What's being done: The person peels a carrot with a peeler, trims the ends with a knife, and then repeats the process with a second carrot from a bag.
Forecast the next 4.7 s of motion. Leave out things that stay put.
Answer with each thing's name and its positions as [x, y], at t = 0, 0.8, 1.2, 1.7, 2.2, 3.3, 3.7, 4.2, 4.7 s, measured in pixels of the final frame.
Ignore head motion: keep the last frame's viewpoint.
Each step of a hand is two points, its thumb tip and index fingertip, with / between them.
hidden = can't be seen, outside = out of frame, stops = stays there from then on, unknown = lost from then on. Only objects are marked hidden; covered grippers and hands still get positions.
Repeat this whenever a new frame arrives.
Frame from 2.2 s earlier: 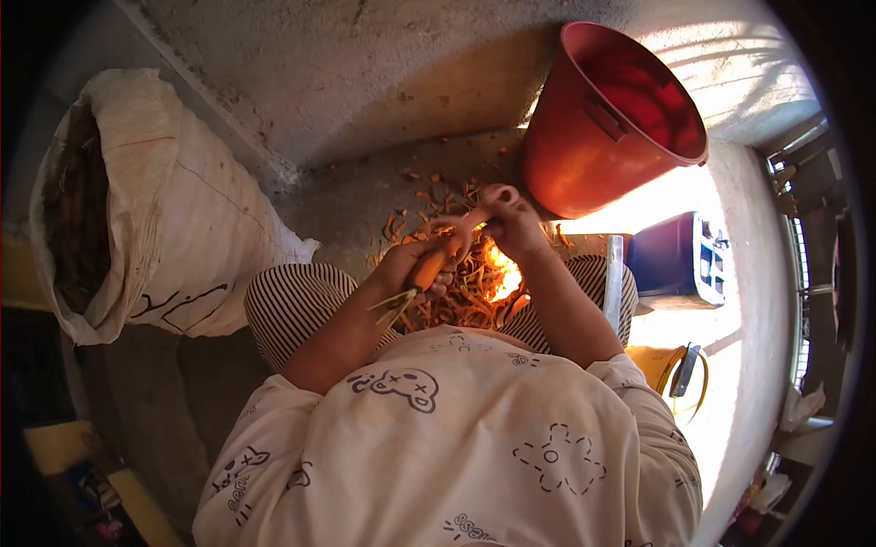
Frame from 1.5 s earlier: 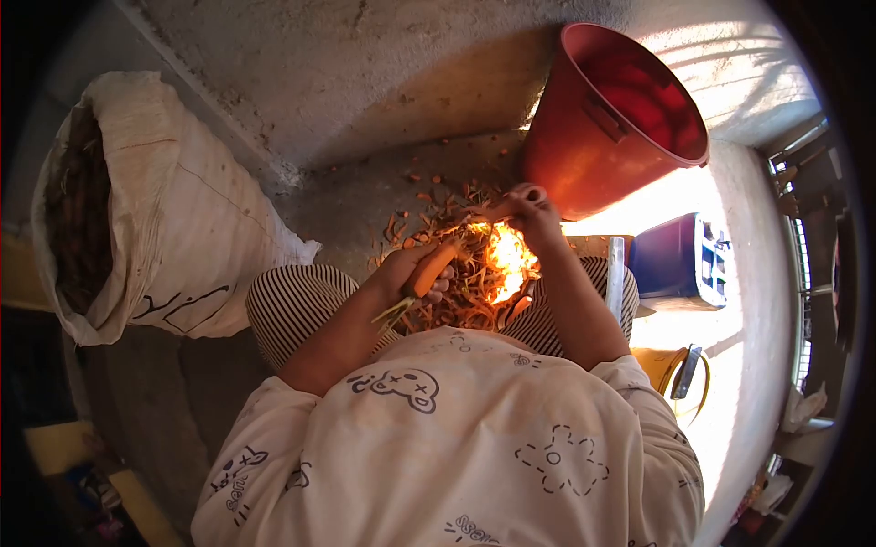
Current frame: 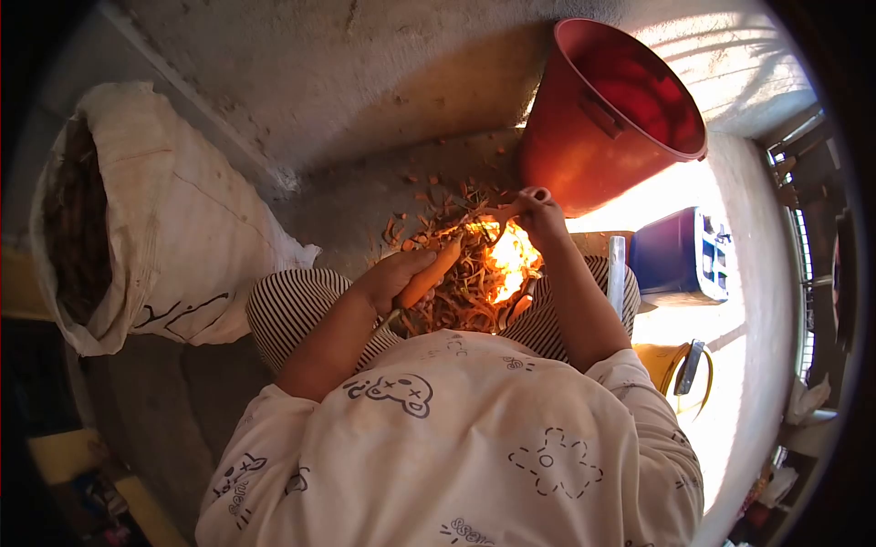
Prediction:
small carrot: [430, 273] [420, 268] [427, 261] [443, 266] [440, 273] [426, 245] [424, 251] [423, 262] [449, 226]
pink Y-shaped peeler: [509, 211] [465, 229] [526, 206] [457, 272] [449, 278] hidden hidden hidden hidden
large knife with black handle: [616, 289] [616, 289] [616, 289] [616, 289] [571, 290] [437, 215] [426, 223] [417, 234] [484, 211]
left hand: [432, 251]/[444, 265] [424, 239]/[439, 250] [425, 237]/[448, 253] [445, 238]/[472, 252] [449, 270]/[460, 267] [424, 208]/[443, 225] [429, 207]/[444, 224] [428, 215]/[435, 230] [416, 225]/[427, 240]
right hand: [523, 190]/[523, 188] [479, 208]/[477, 205] [531, 186]/[535, 189] [525, 302]/[528, 272] [571, 323]/[575, 302] [455, 255]/[471, 240] [447, 258]/[460, 247] [446, 279]/[464, 250] [481, 223]/[480, 233]

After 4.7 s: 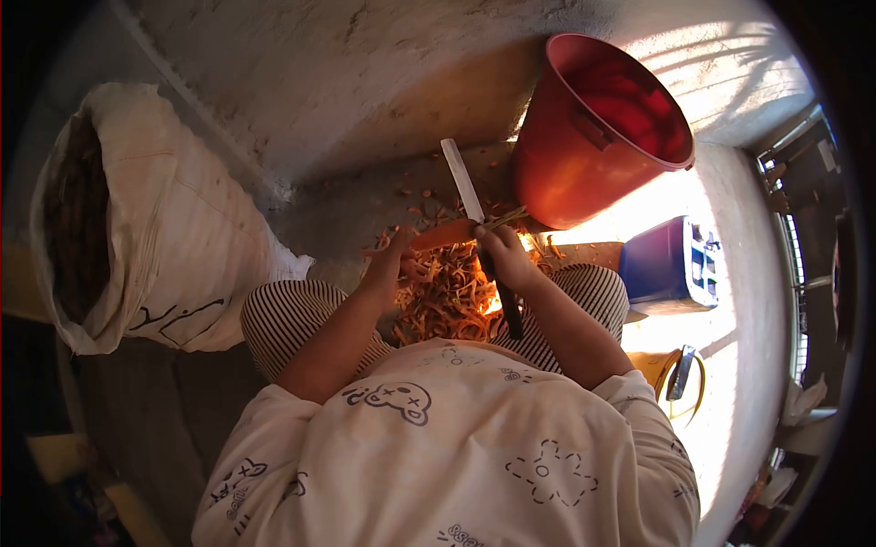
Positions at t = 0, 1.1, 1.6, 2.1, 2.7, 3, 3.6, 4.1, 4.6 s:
small carrot: [442, 235] [438, 247] [487, 196] hidden hidden hidden hidden hidden hidden
pink Y-shaped peeler: hidden [408, 236] [405, 222] [382, 253] [475, 273] [595, 227] [622, 266] [626, 296] [618, 299]
large knife with black handle: [476, 219] [450, 231] [523, 231] [623, 289] [596, 288] stops
left hand: [410, 234]/[421, 249] [431, 252]/[416, 231] [452, 249]/[435, 226] [394, 259]/[395, 252] [474, 287]/[472, 217] [142, 137]/[129, 119] [104, 131]/[91, 129] [113, 122]/[102, 126] [104, 136]/[94, 142]
right hand: [473, 231]/[473, 242] [449, 231]/[454, 257] [521, 182]/[509, 189] [612, 295]/[642, 277] [472, 285]/[462, 284] [582, 240]/[582, 240] [617, 277]/[622, 276] [619, 305]/[627, 306] [610, 312]/[618, 311]

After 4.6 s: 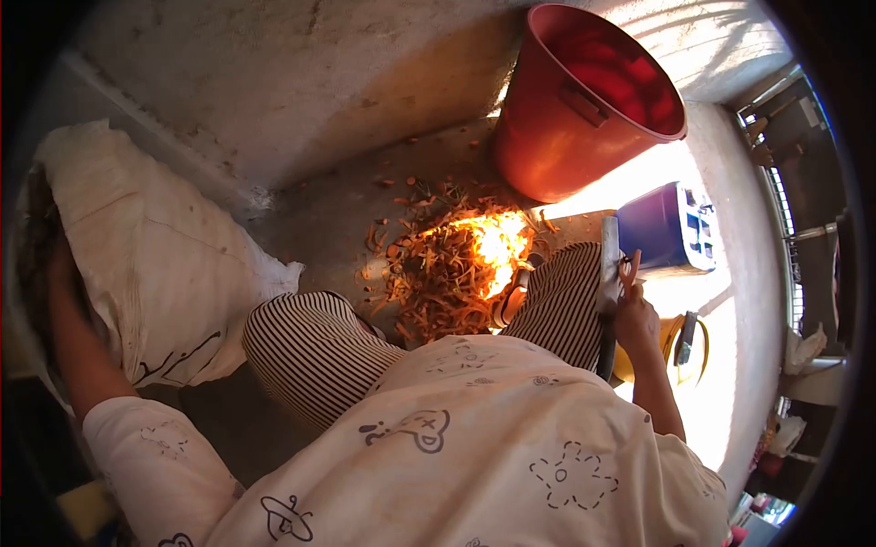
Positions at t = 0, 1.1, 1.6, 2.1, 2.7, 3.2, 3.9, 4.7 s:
pink Y-shaped peeler: [628, 284] [420, 215] [530, 157] [497, 140] [480, 186] [444, 204] [516, 148] [512, 160]
large carrot with green stalks: hidden [80, 253] [445, 189] [436, 219] [418, 213] [424, 233] [431, 232] [423, 233]
left hand: [64, 186]/[55, 195] [95, 262]/[43, 257] [391, 245]/[393, 246] [403, 242]/[419, 236] [394, 208]/[423, 218] [394, 218]/[420, 234] [406, 228]/[427, 240] [396, 228]/[421, 242]
right hand: [622, 298]/[629, 296] [423, 214]/[408, 223] [520, 160]/[514, 162] [489, 140]/[485, 141] [505, 179]/[504, 171] [453, 172]/[458, 169] [522, 125]/[527, 126] [523, 138]/[529, 144]

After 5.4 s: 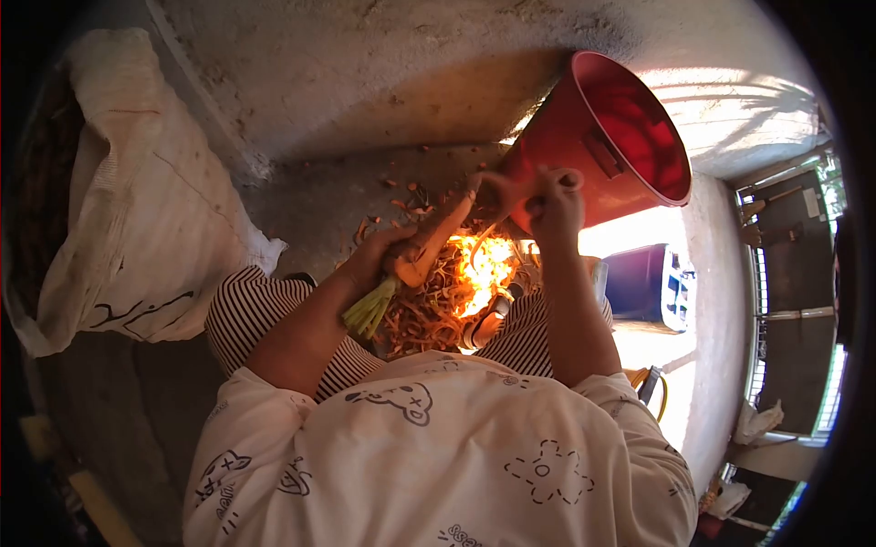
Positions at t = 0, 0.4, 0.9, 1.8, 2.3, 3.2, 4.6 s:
pink Y-shaped peeler: [523, 189] [552, 189] [565, 186] [564, 184] [441, 231] [535, 187] [458, 232]
large carrot with green stalks: [437, 237] [439, 247] [440, 256] [441, 253] [425, 261] [430, 250] [425, 263]
left hand: [413, 227]/[434, 242] [414, 236]/[428, 248] [414, 236]/[434, 249] [413, 234]/[431, 248] [416, 242]/[429, 252] [412, 236]/[424, 257] [417, 235]/[433, 254]
right hand: [543, 168]/[542, 176] [563, 166]/[565, 174] [574, 164]/[580, 171] [575, 163]/[581, 174] [445, 201]/[451, 206] [539, 160]/[545, 169] [462, 206]/[468, 209]

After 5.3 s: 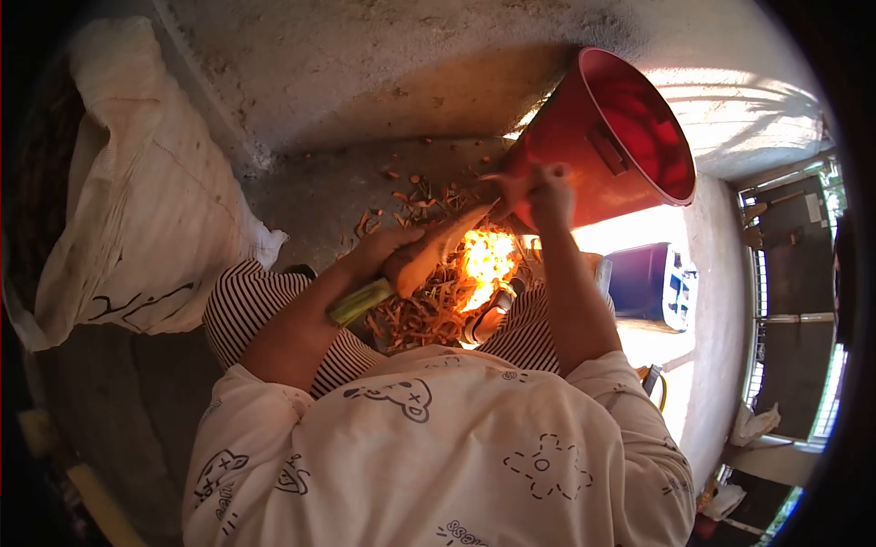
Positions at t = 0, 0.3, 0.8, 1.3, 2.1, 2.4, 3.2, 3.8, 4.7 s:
pink Y-shaped peeler: [524, 185] [514, 194] [577, 174] [511, 193] [553, 187] [511, 194] [579, 180] [542, 191] [533, 189]
right hand: [525, 181]/[535, 178] [524, 170]/[523, 175] [583, 155]/[586, 168] [520, 174]/[524, 184] [554, 165]/[558, 175] [523, 172]/[526, 178] [593, 165]/[598, 178] [561, 177]/[561, 186] [546, 173]/[550, 184]

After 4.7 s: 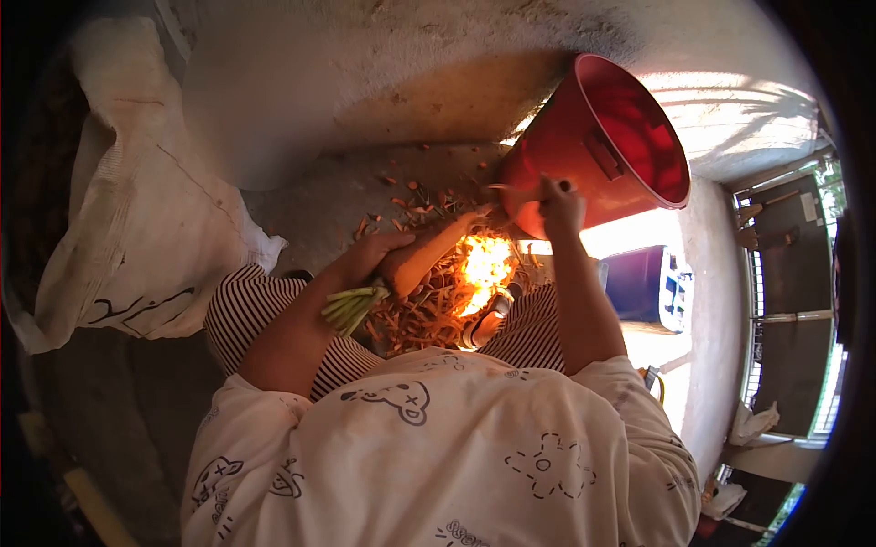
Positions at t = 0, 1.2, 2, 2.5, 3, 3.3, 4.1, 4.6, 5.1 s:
pink Y-shaped peeler: [531, 194] [539, 218] [469, 260] [539, 216] [543, 217] [548, 213] [513, 222] [453, 274] [504, 224]
large carrot with green stalks: [431, 248] [439, 258] [433, 280] [439, 258] [439, 280] [439, 271] [443, 264] [428, 288] [446, 261]
left hand: [411, 234]/[433, 250] [409, 256]/[433, 269] [435, 250]/[452, 262] [419, 251]/[437, 262] [414, 266]/[432, 282] [412, 259]/[434, 281] [426, 258]/[441, 266] [435, 256]/[446, 268] [432, 248]/[445, 265]
right hand: [543, 179]/[547, 189] [555, 200]/[552, 209] [494, 213]/[496, 222] [559, 198]/[554, 208] [555, 201]/[558, 208] [570, 190]/[566, 204] [529, 201]/[526, 210] [461, 237]/[466, 247] [508, 212]/[509, 210]

